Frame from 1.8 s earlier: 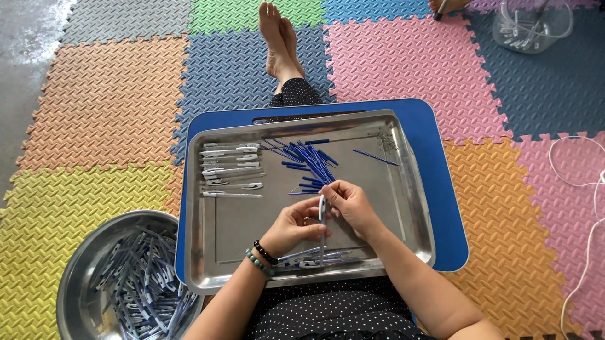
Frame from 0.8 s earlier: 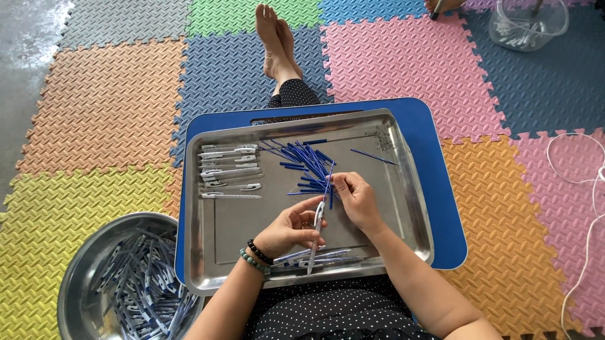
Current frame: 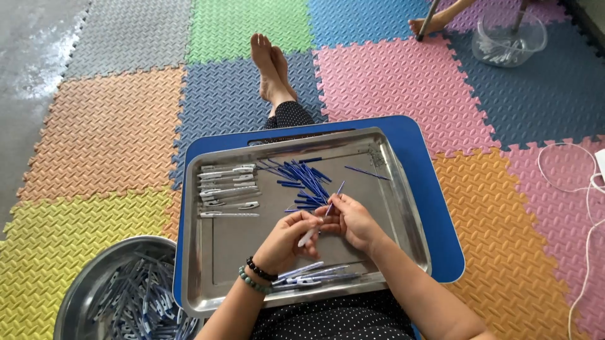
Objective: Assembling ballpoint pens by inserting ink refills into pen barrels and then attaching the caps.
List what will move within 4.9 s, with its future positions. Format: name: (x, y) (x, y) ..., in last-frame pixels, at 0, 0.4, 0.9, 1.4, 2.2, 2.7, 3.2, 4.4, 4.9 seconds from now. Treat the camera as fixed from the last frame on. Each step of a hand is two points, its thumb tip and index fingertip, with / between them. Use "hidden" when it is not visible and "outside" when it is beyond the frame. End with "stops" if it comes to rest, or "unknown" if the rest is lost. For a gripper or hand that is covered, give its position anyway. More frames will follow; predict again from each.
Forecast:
clear pen barrel with white clip: (308, 235) (295, 249) (233, 210) (236, 208) (231, 208) stops
clear pen barrel with white clip: hidden hidden hidden hidden (306, 269) (302, 216) (289, 222) (302, 221) (304, 221)
blue ink refill: (334, 200) (342, 187) (387, 132) (299, 232) (304, 208) (359, 180) (330, 199) (330, 207) (328, 209)
left hand: (313, 221)/(316, 222) (303, 226)/(307, 228) (225, 207)/(223, 206) (239, 209)/(232, 203) (291, 277)/(291, 272) (284, 236)/(300, 215) (280, 203)/(290, 199) (304, 227)/(302, 203) (309, 226)/(303, 203)
right hand: (337, 193)/(333, 202) (342, 187)/(337, 194) (380, 134)/(382, 135) (311, 238)/(307, 232) (320, 204)/(314, 206) (340, 189)/(340, 182) (313, 209)/(313, 211) (307, 220)/(310, 213) (305, 219)/(308, 214)

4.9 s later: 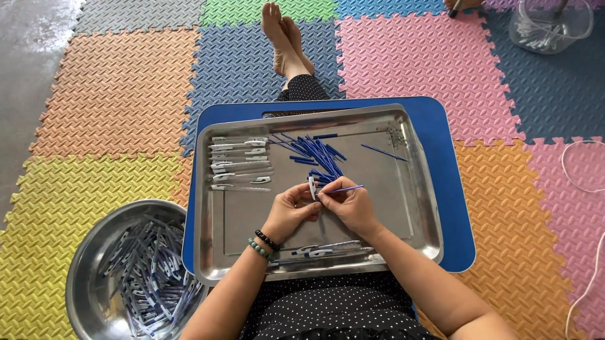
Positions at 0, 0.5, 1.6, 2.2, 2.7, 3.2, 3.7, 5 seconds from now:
clear pen barrel with white clip: (316, 200) (316, 199) (318, 217) (313, 221) (312, 217) (316, 211) (249, 145) hidden
blue ink refill: (341, 190) (336, 195) (320, 172) (320, 172) (320, 172) hidden hidden hidden
blue ink refill: hidden hidden hidden (353, 185) (334, 184) (323, 179) (337, 201) (417, 115)
left hand: (320, 206)/(315, 182) (322, 205)/(313, 186) (320, 219)/(325, 201) (316, 223)/(323, 198) (315, 213)/(321, 196) (319, 206)/(317, 190) (244, 157)/(260, 149) (317, 249)/(317, 241)
right hand: (317, 198)/(321, 194) (318, 200)/(322, 196) (329, 183)/(329, 189) (379, 152)/(371, 154) (343, 167)/(342, 160) (327, 194)/(324, 188) (344, 214)/(337, 195) (408, 123)/(414, 125)

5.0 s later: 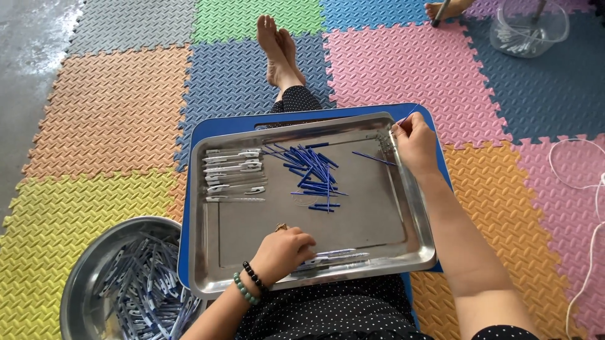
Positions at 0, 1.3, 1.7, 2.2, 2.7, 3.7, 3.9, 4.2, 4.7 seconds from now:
clear pen barrel with white clip: (320, 255) (293, 230) (306, 202) (306, 207) (307, 209) (308, 203) (307, 206) (306, 208) (309, 214)
blue ink refill: (405, 119) (322, 157) (336, 165) (338, 178) (332, 186) (339, 191) (337, 175) (341, 177) (345, 177)
left hand: (312, 254)/(312, 246) (291, 228)/(287, 209) (297, 187)/(303, 181) (303, 203)/(301, 178) (305, 207)/(302, 179) (306, 205)/(298, 178) (304, 205)/(300, 181) (304, 206)/(302, 183) (310, 213)/(312, 193)
right hand: (396, 127)/(402, 128) (328, 171)/(328, 164) (328, 180)/(327, 185) (318, 188)/(320, 186) (309, 199)/(313, 194) (312, 192)/(313, 184) (333, 181)/(330, 162) (341, 180)/(336, 179) (317, 185)/(318, 187)

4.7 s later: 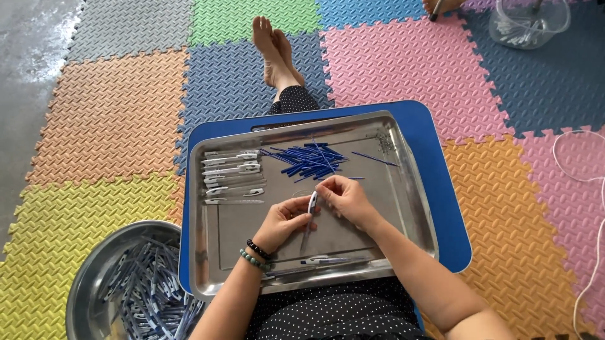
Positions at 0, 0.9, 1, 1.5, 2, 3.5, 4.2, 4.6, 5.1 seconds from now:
clear pen barrel with white clip: (309, 217) (305, 222) (307, 218) (301, 225) (295, 227) hidden hidden hidden hidden
clear pen barrel with white clip: hidden hidden hidden hidden hidden (334, 259) (329, 260) (314, 221) (309, 210)
blue ink refill: hidden (344, 203) (342, 211) (332, 218) (346, 216) (330, 181) (335, 181) (333, 174) (336, 182)
left hand: (310, 216)/(312, 196) (307, 219)/(311, 196) (307, 217)/(308, 186) (302, 210)/(307, 203) (297, 209)/(303, 201) (309, 180)/(310, 177) (314, 261)/(315, 255) (297, 226)/(300, 220) (297, 190)/(305, 183)
right hand: (316, 188)/(318, 190) (349, 163)/(339, 167) (338, 169)/(328, 173) (322, 185)/(311, 195) (322, 187)/(319, 191) (344, 180)/(336, 176) (334, 171)/(330, 184) (331, 175)/(325, 171) (316, 191)/(319, 189)

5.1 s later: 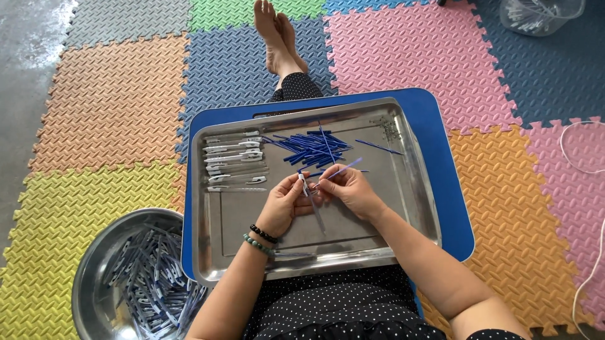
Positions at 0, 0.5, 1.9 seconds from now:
blue ink refill: (338, 172) (336, 186) (333, 193)
right hand: (319, 181)/(321, 179) (309, 195)/(316, 190) (311, 198)/(318, 195)

